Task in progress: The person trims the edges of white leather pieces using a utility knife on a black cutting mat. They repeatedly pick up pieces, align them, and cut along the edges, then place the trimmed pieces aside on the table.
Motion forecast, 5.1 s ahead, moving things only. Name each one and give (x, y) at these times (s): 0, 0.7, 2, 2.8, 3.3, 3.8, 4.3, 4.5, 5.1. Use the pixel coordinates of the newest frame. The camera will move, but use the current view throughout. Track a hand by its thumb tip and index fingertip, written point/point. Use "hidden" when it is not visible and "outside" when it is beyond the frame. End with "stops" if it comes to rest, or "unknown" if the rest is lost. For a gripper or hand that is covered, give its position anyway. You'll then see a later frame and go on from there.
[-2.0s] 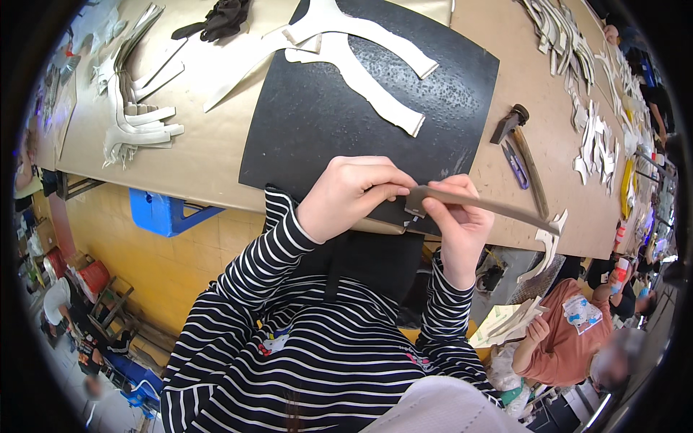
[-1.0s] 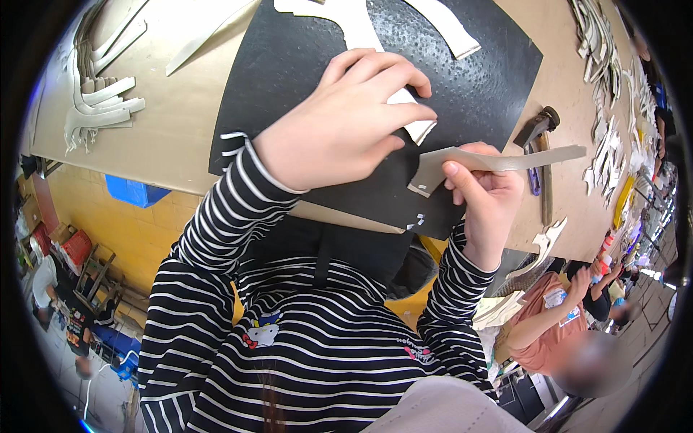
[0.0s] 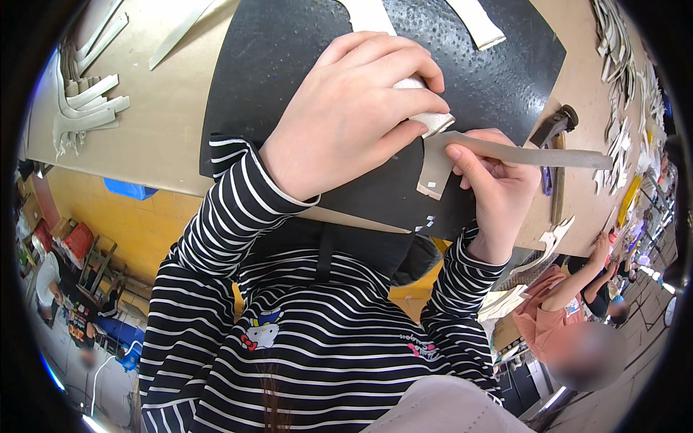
beige leather piece with long narrow strap: (466, 144) (467, 141) (478, 146) (478, 143) (479, 141) (481, 137) (489, 129) (488, 127) (496, 127)
curved white leather piece with forked end: (369, 18) (369, 20) (368, 12) (369, 11) (369, 11) (369, 12) (385, 41) (384, 37) (370, 27)
right hand: (449, 149)/(456, 135) (449, 147)/(457, 135) (443, 148)/(453, 138) (445, 146)/(456, 136) (446, 144)/(455, 134) (448, 141)/(457, 131) (454, 137)/(461, 128) stops

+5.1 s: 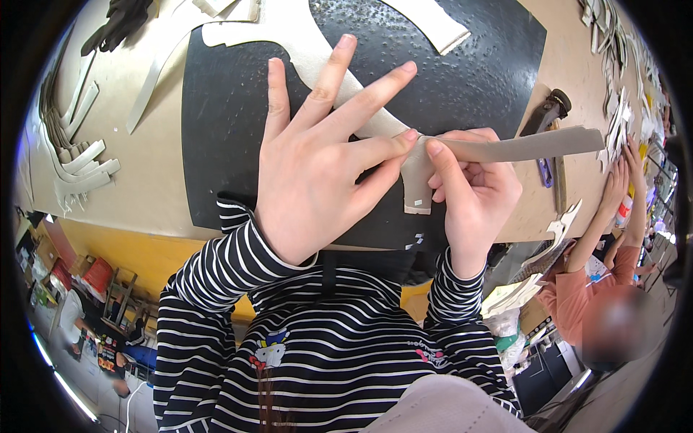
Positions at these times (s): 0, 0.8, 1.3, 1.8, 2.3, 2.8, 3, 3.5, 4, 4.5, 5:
beige leather piece with long narrow strap: (460, 149) (463, 146) (469, 145) (510, 215) (460, 326) (460, 326) (460, 326) (460, 326) (460, 326) (460, 326) (514, 324)
curved white leather piece with forked end: (314, 60) (328, 63) (331, 64) (320, 64) (320, 64) (320, 64) (320, 64) (320, 64) (320, 64) (320, 64) (297, 94)
hammer with wooden handle: (557, 130) (557, 130) (557, 130) (557, 130) (558, 132) (493, 188) (552, 256) (461, 229) (548, 284) (483, 217) (588, 171)
left hand: (390, 152)/(397, 147) (391, 153)/(397, 147) (393, 150)/(396, 146) (380, 148)/(400, 130) (365, 154)/(379, 133) (351, 140)/(365, 123) (352, 137)/(364, 120) (351, 138)/(365, 120) (351, 139)/(365, 121) (378, 122)/(400, 86) (422, 166)/(432, 139)
right hand: (432, 145)/(437, 141) (430, 142)/(437, 140) (429, 140)/(439, 134) (427, 109)/(461, 94) (554, 137)/(566, 121) (501, 175)/(505, 140) (516, 204)/(530, 178) (482, 201)/(492, 178) (496, 218)/(528, 205) (482, 172)/(497, 147) (564, 158)/(581, 149)

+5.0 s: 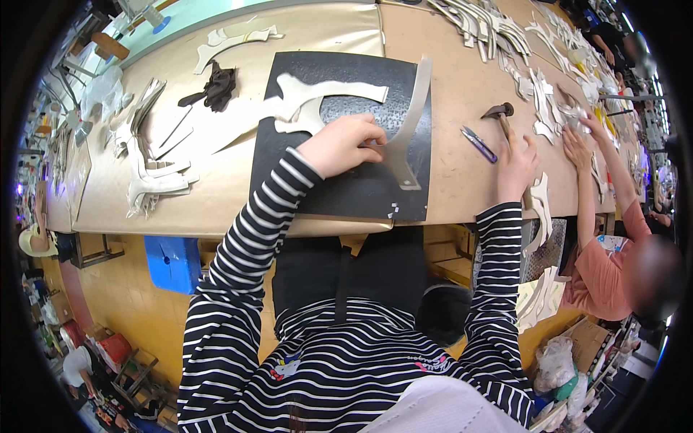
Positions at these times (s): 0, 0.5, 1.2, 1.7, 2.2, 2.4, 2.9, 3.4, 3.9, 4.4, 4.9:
beige leather piece with long narrow strap: (403, 139) (416, 128) (410, 172) (411, 183) (408, 183) (407, 182) (402, 180) (392, 179) (382, 178) (341, 153) (407, 79)
curved white leather piece with forked end: (311, 119) (410, 213) (410, 240) (416, 249) (416, 249) (416, 248) (412, 246) (407, 245) (400, 244) (390, 198) (454, 111)
curved white leather piece with forked end: (330, 88) (373, 211) (327, 189) (334, 168) stops
hammer with wooden handle: (509, 132) (515, 146) stops
purple thread snips: (480, 145) (467, 174) (424, 215) (427, 217) (428, 217) (427, 216) (424, 215) (418, 218) (413, 215) (455, 164) (446, 179)
left hand: (379, 158)/(380, 143) (407, 155)/(410, 150) (405, 192)/(407, 185) (411, 204)/(413, 190) (412, 206)/(414, 194) (411, 204)/(414, 191) (408, 202)/(411, 191) (405, 202)/(406, 188) (398, 199)/(400, 188) (355, 165)/(372, 164) (349, 180)/(343, 147)
right hand: (501, 145)/(509, 130) (471, 160)/(459, 162) (431, 208)/(401, 222) (435, 213)/(405, 227) (438, 215)/(408, 228) (440, 216)/(406, 229) (436, 212)/(406, 228) (428, 209)/(401, 230) (423, 205)/(396, 225) (454, 158)/(452, 158) (460, 125)/(457, 112)

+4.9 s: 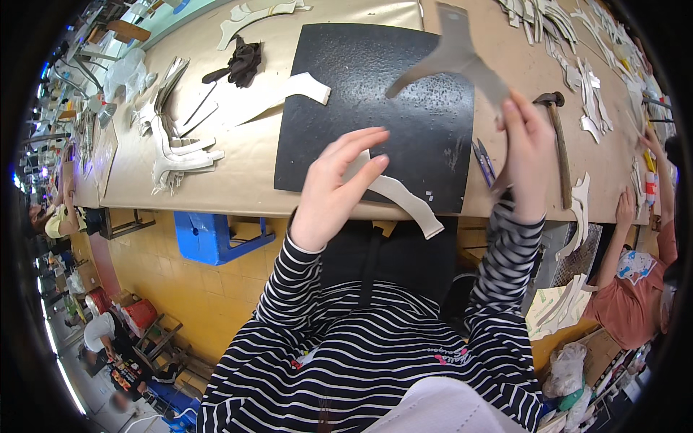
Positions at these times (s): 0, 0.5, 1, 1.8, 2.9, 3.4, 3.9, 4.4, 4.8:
beige leather piece with long narrow strap: (447, 56) (473, 68) (473, 68) (473, 68) (473, 68) (471, 65) (429, 146) (413, 174) (416, 199)
curved white leather piece with forked end: (498, 95) (509, 119) (509, 119) (509, 119) (509, 119) (500, 90) (461, 162) (454, 189) (463, 218)
curved white leather piece with forked end: (392, 189) (365, 166) (312, 146) (284, 140) (306, 133) stops
white leather piece with long narrow strap: (286, 91) (286, 91) (286, 91) (400, 165) (340, 148) (320, 68) stops
left hand: (380, 165)/(376, 127) (336, 169)/(326, 162) (315, 164)/(303, 142) (352, 143)/(353, 133) (320, 148)/(319, 135) (325, 117)/(305, 78) (444, 164)/(434, 176) (430, 190)/(423, 213) (433, 220)/(419, 244)
right hand: (505, 112)/(502, 97) (409, 156)/(402, 133) (322, 97)/(330, 89) (419, 153)/(423, 137) (542, 117)/(541, 105) (486, 92)/(490, 79) (462, 175)/(469, 163) (444, 208)/(460, 198) (444, 240)/(452, 239)

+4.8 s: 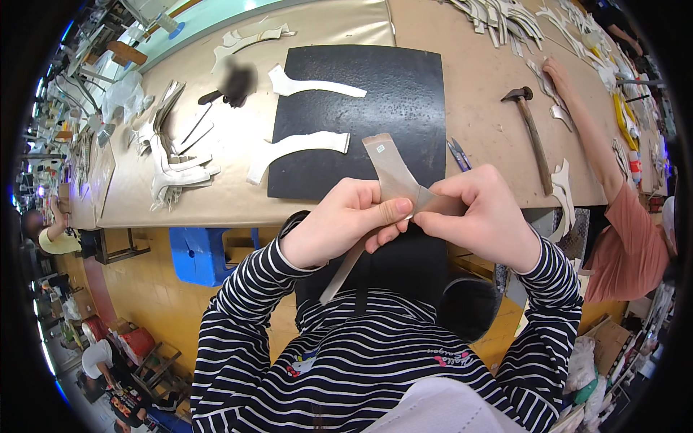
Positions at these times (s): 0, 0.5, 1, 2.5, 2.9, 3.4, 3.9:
beige leather piece with long narrow strap: (394, 184) (391, 201) (384, 222) (369, 257) (403, 200) (429, 193) (420, 204)
curved white leather piece with forked end: (442, 204) (433, 226) (421, 243) (406, 279) (414, 248) (402, 181) (389, 188)
left hand: (412, 200)/(402, 228) (403, 215)/(393, 243) (400, 232)/(384, 261) (394, 268)/(397, 261) (384, 217)/(365, 179) (404, 224)/(407, 206) (398, 228)/(401, 215)
right hand: (424, 219)/(432, 220) (418, 232)/(432, 234) (415, 249)/(427, 249) (414, 263)/(405, 272) (419, 232)/(403, 233) (415, 232)/(416, 213) (406, 239)/(410, 228)

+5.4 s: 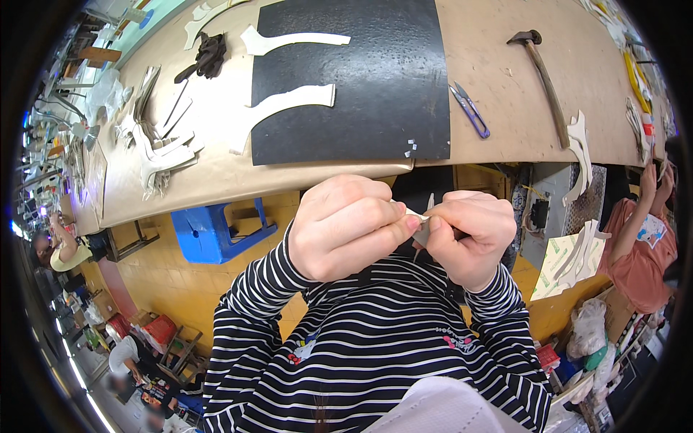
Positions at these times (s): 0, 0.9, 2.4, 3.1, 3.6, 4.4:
beige leather piece with long narrow strap: (412, 213) (388, 216) (478, 30) (400, 58) (492, 74) (588, 110)
curved white leather piece with forked end: (423, 233) (420, 231) (490, 66) (443, 95) (527, 125) (611, 135)
curved white leather piece with forked end: (279, 102) (279, 102) (258, 115) (277, 104) stops
left hand: (402, 228)/(405, 221) (375, 238)/(390, 218) (319, 114)/(315, 89) (427, 84)/(425, 75) (504, 108)/(502, 95) (490, 99)/(498, 74)
right hand: (424, 220)/(425, 225) (410, 214)/(404, 218) (487, 15)/(480, 4) (431, 49)/(429, 39) (519, 118)/(509, 100) (619, 138)/(617, 133)

